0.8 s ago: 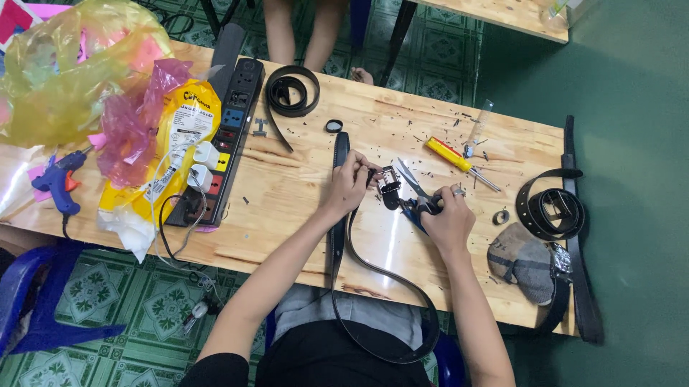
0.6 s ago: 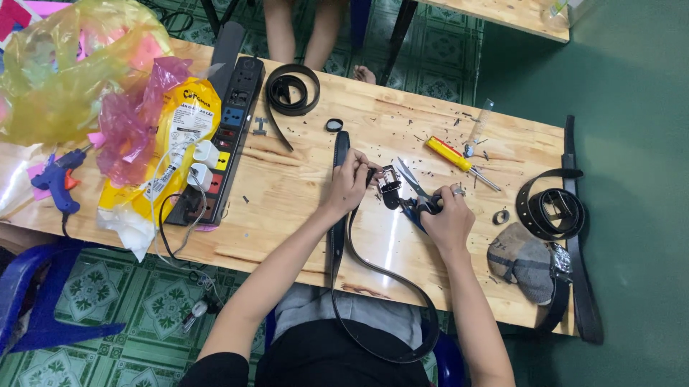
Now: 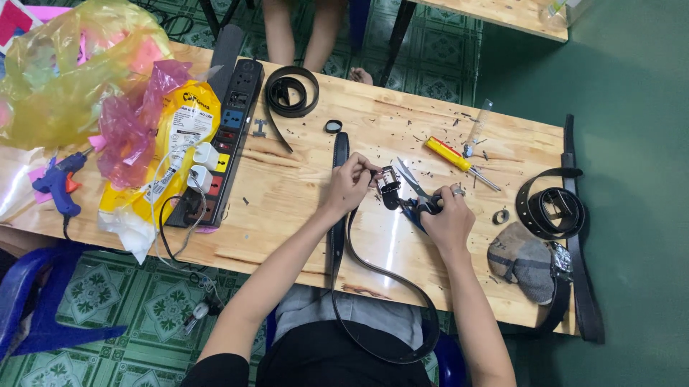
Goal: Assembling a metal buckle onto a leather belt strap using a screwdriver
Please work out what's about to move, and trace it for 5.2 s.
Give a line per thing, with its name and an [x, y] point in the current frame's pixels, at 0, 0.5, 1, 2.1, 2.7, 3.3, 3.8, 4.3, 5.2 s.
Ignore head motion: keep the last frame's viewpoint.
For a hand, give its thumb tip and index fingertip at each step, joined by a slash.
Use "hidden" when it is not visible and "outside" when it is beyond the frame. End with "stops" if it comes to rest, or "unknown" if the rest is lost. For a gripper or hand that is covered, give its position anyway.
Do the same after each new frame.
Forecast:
black-handled scissors: [423, 195] [422, 194] [423, 194] [429, 192] [436, 188] [443, 188] [440, 189] stops
left hand: [367, 173]/[371, 171] [371, 170]/[374, 169] [373, 168]/[375, 168] [370, 165]/[372, 166] [374, 164]/[376, 167] [379, 162]/[376, 173] [371, 157]/[369, 175] [370, 156]/[367, 175] [366, 162]/[366, 184]
right hand: [427, 211]/[436, 201] [426, 209]/[436, 200] [426, 210]/[436, 201] [430, 202]/[442, 197] [431, 195]/[447, 194] [436, 194]/[451, 195] [433, 197]/[448, 197] [433, 194]/[448, 196] [435, 201]/[447, 199]

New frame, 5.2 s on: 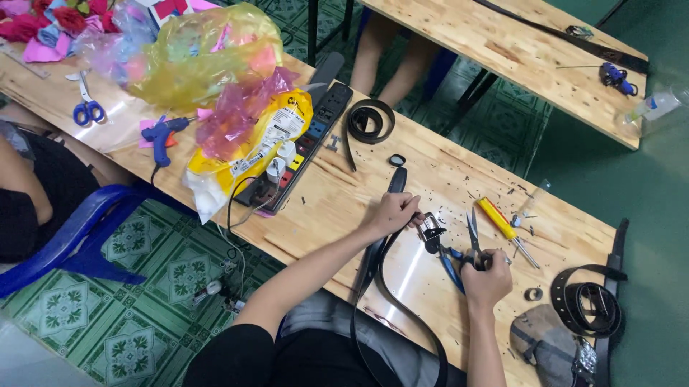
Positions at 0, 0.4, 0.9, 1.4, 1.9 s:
long black leather belt strap: [407, 312] [412, 315] [421, 317] stops
left hand: [422, 199]/[415, 218] [424, 199]/[419, 214] [433, 200]/[426, 216] [429, 200]/[428, 209] [430, 200]/[426, 210]
right hand: [471, 255]/[484, 257] [466, 251]/[482, 261] [464, 256]/[479, 258] [457, 252]/[473, 259] [465, 250]/[475, 257]

